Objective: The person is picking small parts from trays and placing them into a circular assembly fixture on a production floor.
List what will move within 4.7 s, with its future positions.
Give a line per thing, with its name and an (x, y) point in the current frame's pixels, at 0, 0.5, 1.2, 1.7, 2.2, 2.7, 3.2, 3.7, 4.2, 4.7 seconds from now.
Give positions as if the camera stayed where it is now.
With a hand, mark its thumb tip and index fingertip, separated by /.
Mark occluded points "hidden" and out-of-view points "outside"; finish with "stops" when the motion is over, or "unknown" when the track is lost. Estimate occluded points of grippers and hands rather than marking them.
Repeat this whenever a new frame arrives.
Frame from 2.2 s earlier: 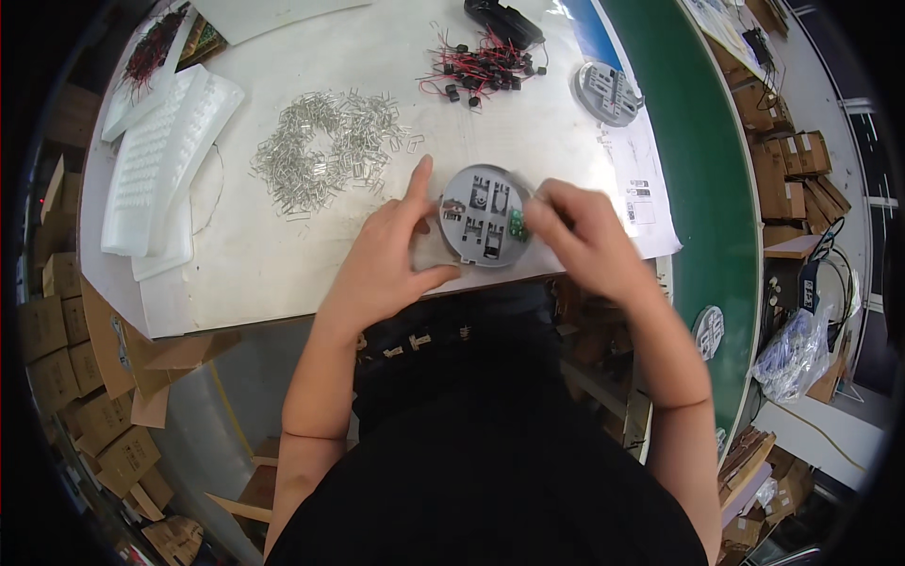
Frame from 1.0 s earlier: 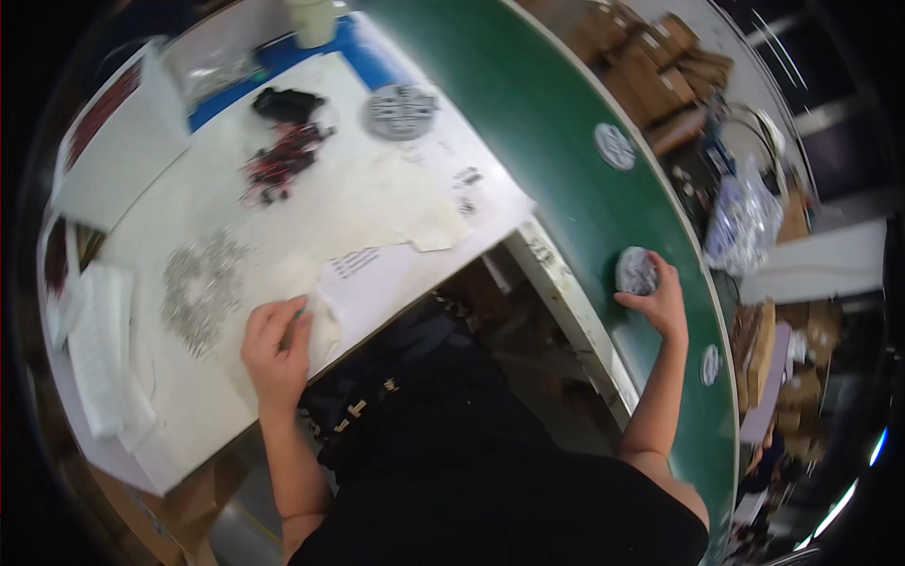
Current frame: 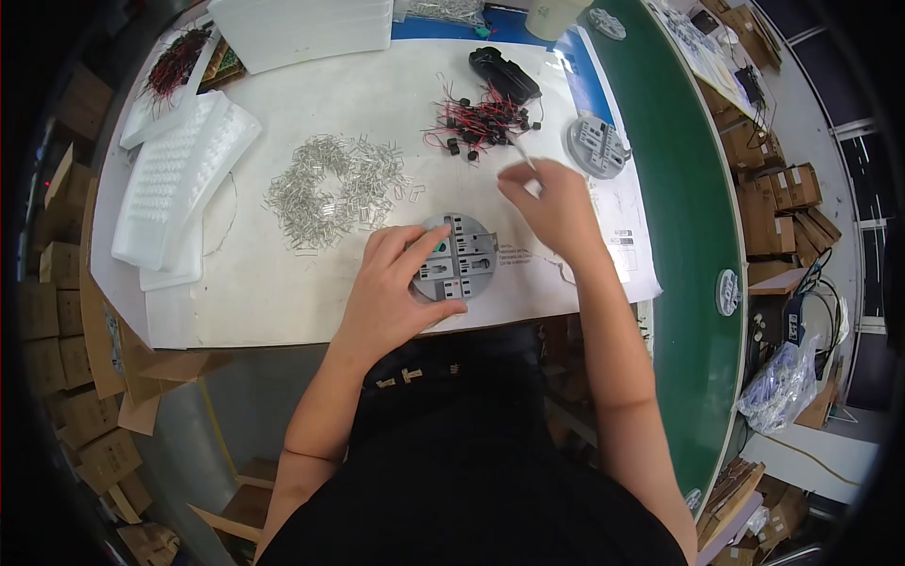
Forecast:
slim metal tweezers: (523, 156) (484, 157) (501, 172) (481, 182) (490, 204) (488, 264) (485, 274) (468, 182) (563, 213) (554, 234)
small green plastic part: (440, 248) (432, 246) (448, 247) (447, 247) (447, 246) (446, 245) (460, 223) (463, 228) stops
black buzzer with wires: hidden (459, 188) (459, 188) (459, 188) (459, 188) (459, 188) (459, 188) (459, 188) (516, 199) (496, 229)
left hand: (455, 308)/(449, 230) (453, 312)/(437, 230) (462, 309)/(447, 232) (463, 308)/(448, 234) (463, 308)/(450, 234) (457, 303)/(446, 228) (461, 234)/(458, 216) (466, 241)/(464, 220) (492, 218)/(486, 171) (478, 236)/(475, 227)
right hand: (498, 197)/(501, 176) (490, 182)/(495, 166) (481, 216)/(487, 210) (474, 214)/(488, 215) (489, 221)/(496, 210) (487, 258)/(471, 221) (481, 258)/(483, 225) (479, 196)/(475, 178) (512, 213)/(518, 189) (493, 241)/(496, 220)

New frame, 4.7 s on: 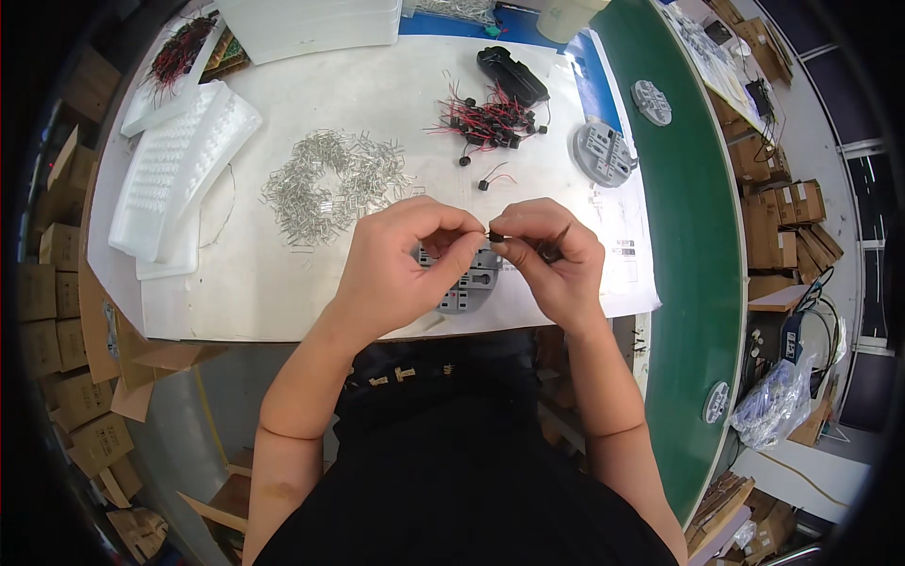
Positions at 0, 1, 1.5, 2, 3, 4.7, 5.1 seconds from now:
slim metal tweezers: (554, 243) (482, 277) (475, 279) (587, 256) hidden (446, 268) (443, 269)
black buzzer with wires: (495, 236) hidden hidden (487, 278) hidden hidden hidden
left hand: (476, 242)/(473, 232) (464, 284)/(460, 272) (468, 279)/(459, 265) (467, 275)/(461, 266) (452, 318)/(430, 226) stops
right hand: (492, 247)/(495, 226) (502, 283)/(497, 270) (504, 282)/(496, 279) (549, 231)/(527, 276) (482, 273)/(508, 281) (472, 284)/(479, 283) (470, 285)/(479, 285)

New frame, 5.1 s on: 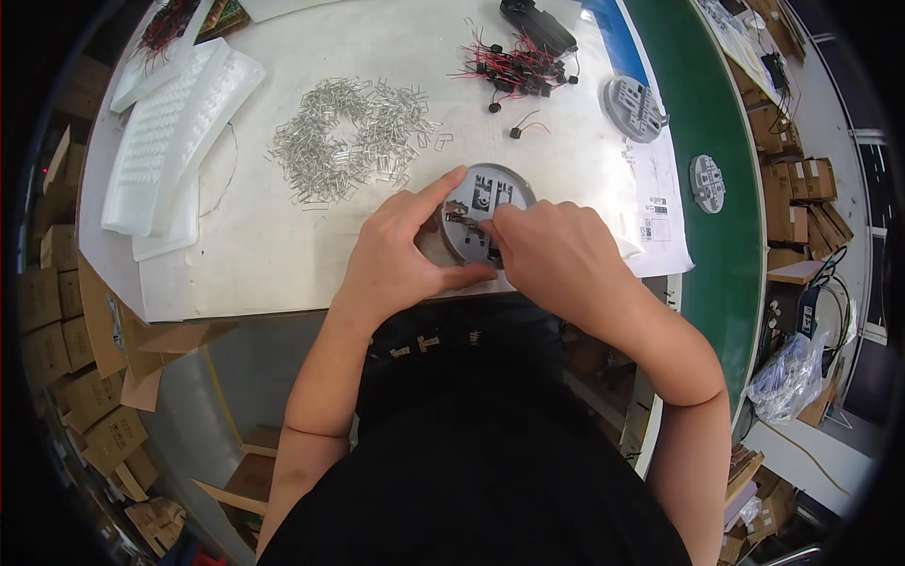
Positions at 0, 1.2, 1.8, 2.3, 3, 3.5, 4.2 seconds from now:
round gray plastic housing: (488, 216) (496, 208) (804, 206) (778, 305) stops
round gray plastic housing: (706, 184) (706, 184) (706, 184) (758, 253) (477, 229) (472, 212) (471, 215)
slim metal tweezers: (474, 224) hidden hidden hidden (444, 109) (515, 112) (503, 117)
left hand: (477, 274)/(461, 171) (449, 242)/(448, 176) (481, 195)/(488, 178) (416, 246)/(423, 224) (473, 280)/(465, 188) (479, 268)/(456, 180) (478, 267)/(459, 183)
right hand: (503, 240)/(512, 240) (496, 240)/(516, 225) (770, 192)/(778, 190) (701, 264)/(709, 265) (461, 139)/(459, 131) (497, 156)/(506, 150) (495, 171)/(504, 154)

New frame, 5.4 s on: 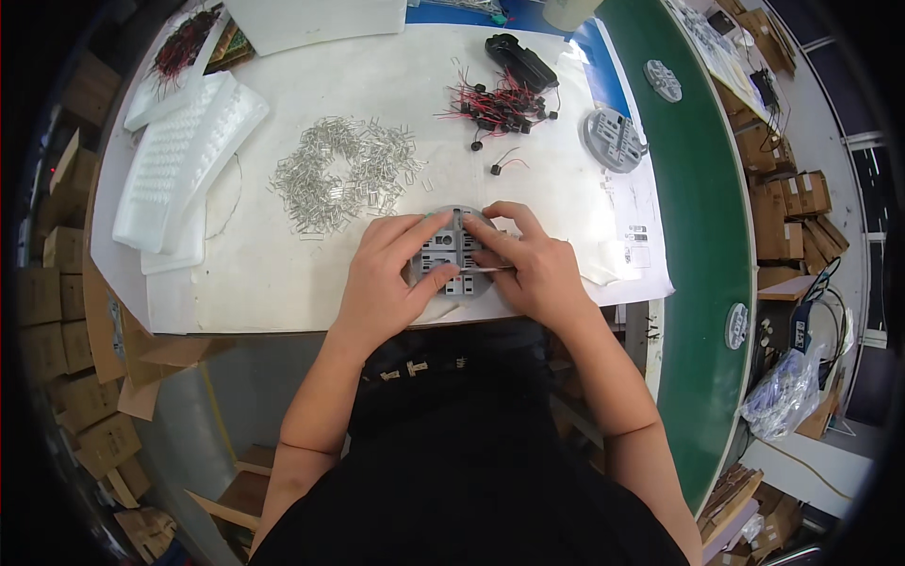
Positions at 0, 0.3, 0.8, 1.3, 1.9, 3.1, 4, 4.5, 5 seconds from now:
round gray plastic housing: (458, 252) (458, 249) (468, 252) (455, 251) (455, 251) (455, 251) (458, 252) (454, 252) (487, 225)
slim metal tweezers: (489, 269) (483, 263) (483, 267) (562, 190) (557, 244) (498, 261) (591, 227) (543, 213) (603, 217)
small green plastic part: (429, 215) (430, 214) (457, 214) (463, 216) (463, 216) (463, 216) (463, 216) (473, 200) (482, 187)
black buzzer with wires: (496, 168) (496, 168) (496, 168) (505, 196) (490, 239) (484, 263) (486, 262) (486, 262) hidden
left hand: (452, 271)/(443, 215) (443, 235)/(437, 204) (461, 228)/(453, 210) (479, 227)/(466, 166) (469, 252)/(469, 233) (463, 269)/(454, 265) (468, 264)/(463, 250) (474, 279)/(483, 209) (491, 260)/(522, 178)
right hand: (481, 262)/(469, 215) (474, 257)/(487, 205) (477, 253)/(488, 211) (506, 189)/(492, 182) (490, 256)/(490, 232) (497, 268)/(494, 251) (557, 197)/(540, 246) (576, 195)/(513, 224) (614, 191)/(573, 216)

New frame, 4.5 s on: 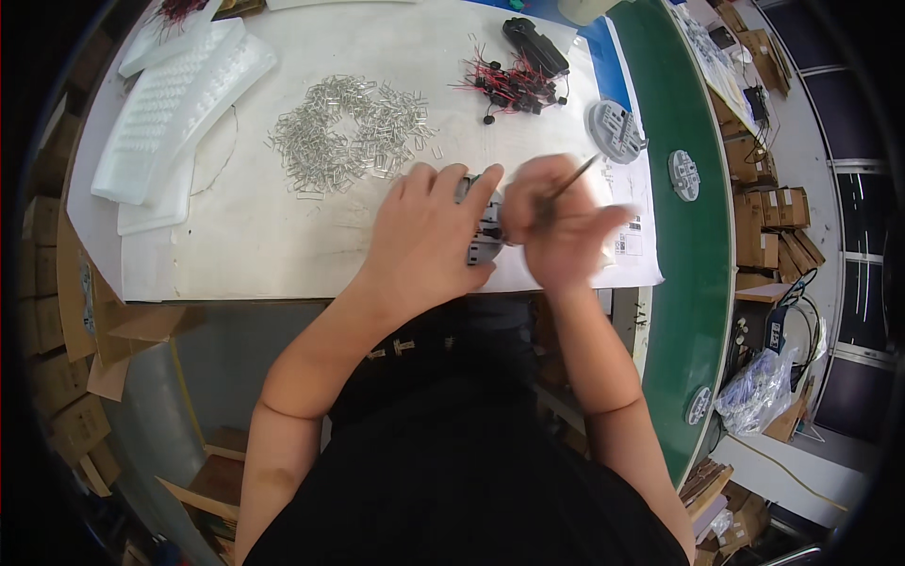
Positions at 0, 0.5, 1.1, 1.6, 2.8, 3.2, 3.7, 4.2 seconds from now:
round gray plastic housing: (464, 222) (504, 199) (485, 216) (494, 219) (494, 222) (496, 221) (546, 226) (709, 219)
slim metal tweezers: (563, 188) (612, 201) (495, 223) (467, 229) (460, 228) (468, 231) (460, 283) hidden
left hand: (478, 253)/(496, 181) (493, 235)/(532, 156) (466, 279)/(438, 172) (466, 284)/(456, 179) (469, 281)/(456, 178) (464, 281)/(457, 178) (434, 245)/(445, 217) (406, 230)/(418, 216)
right hand: (597, 174)/(531, 197) (625, 178)/(582, 197) (515, 231)/(531, 241) (489, 236)/(512, 249) (473, 237)/(500, 253) (492, 240)/(508, 250) (473, 274)/(486, 247) (724, 217)/(726, 231)

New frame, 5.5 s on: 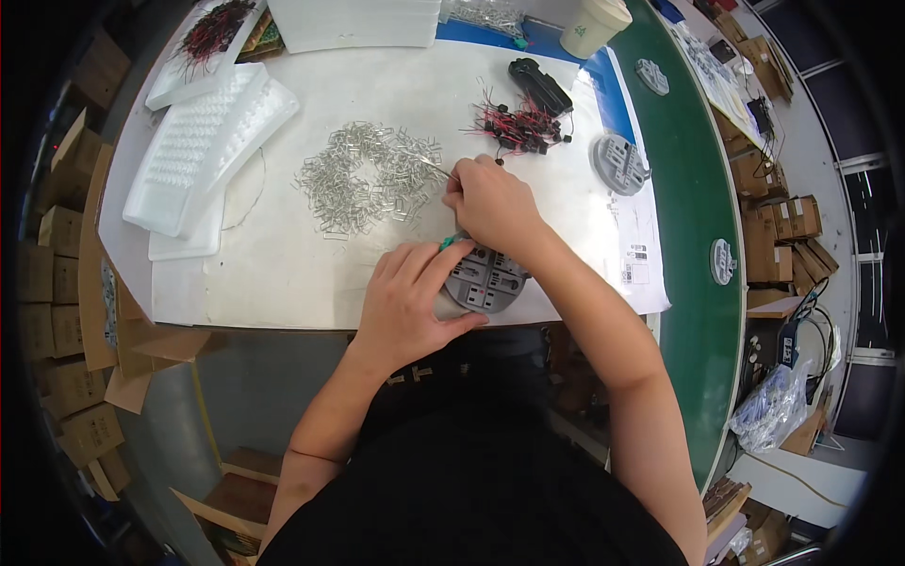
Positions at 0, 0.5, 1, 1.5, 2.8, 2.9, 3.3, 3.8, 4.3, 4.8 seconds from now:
slim metal tweezers: (437, 170) (526, 191) (505, 185) (517, 196) (496, 293) (495, 293) (498, 292) (511, 194) (576, 246) (539, 271)
small green plastic part: (447, 243) (471, 225) (471, 226) (468, 226) (433, 230) (430, 227) (485, 239) (486, 240) (497, 238) (497, 238)
black buzzer with wires: (499, 161) (499, 161) (499, 161) (499, 161) (499, 161) (499, 161) (499, 161) (499, 161) (528, 233) (511, 263)
left hand: (472, 316)/(468, 245) (491, 312)/(489, 231) (491, 314)/(488, 237) (493, 316)/(487, 233) (443, 237)/(434, 235) (442, 234)/(434, 231) (488, 255)/(481, 233) (495, 253)/(477, 239) (513, 239)/(500, 194) (489, 269)/(485, 261)
right hand: (450, 197)/(459, 188) (510, 225)/(520, 204) (508, 228)/(516, 200) (514, 234)/(521, 214) (502, 271)/(504, 250) (502, 271)/(504, 250) (501, 273)/(505, 250) (509, 201)/(513, 181) (531, 244)/(529, 226) (518, 271)/(517, 254)

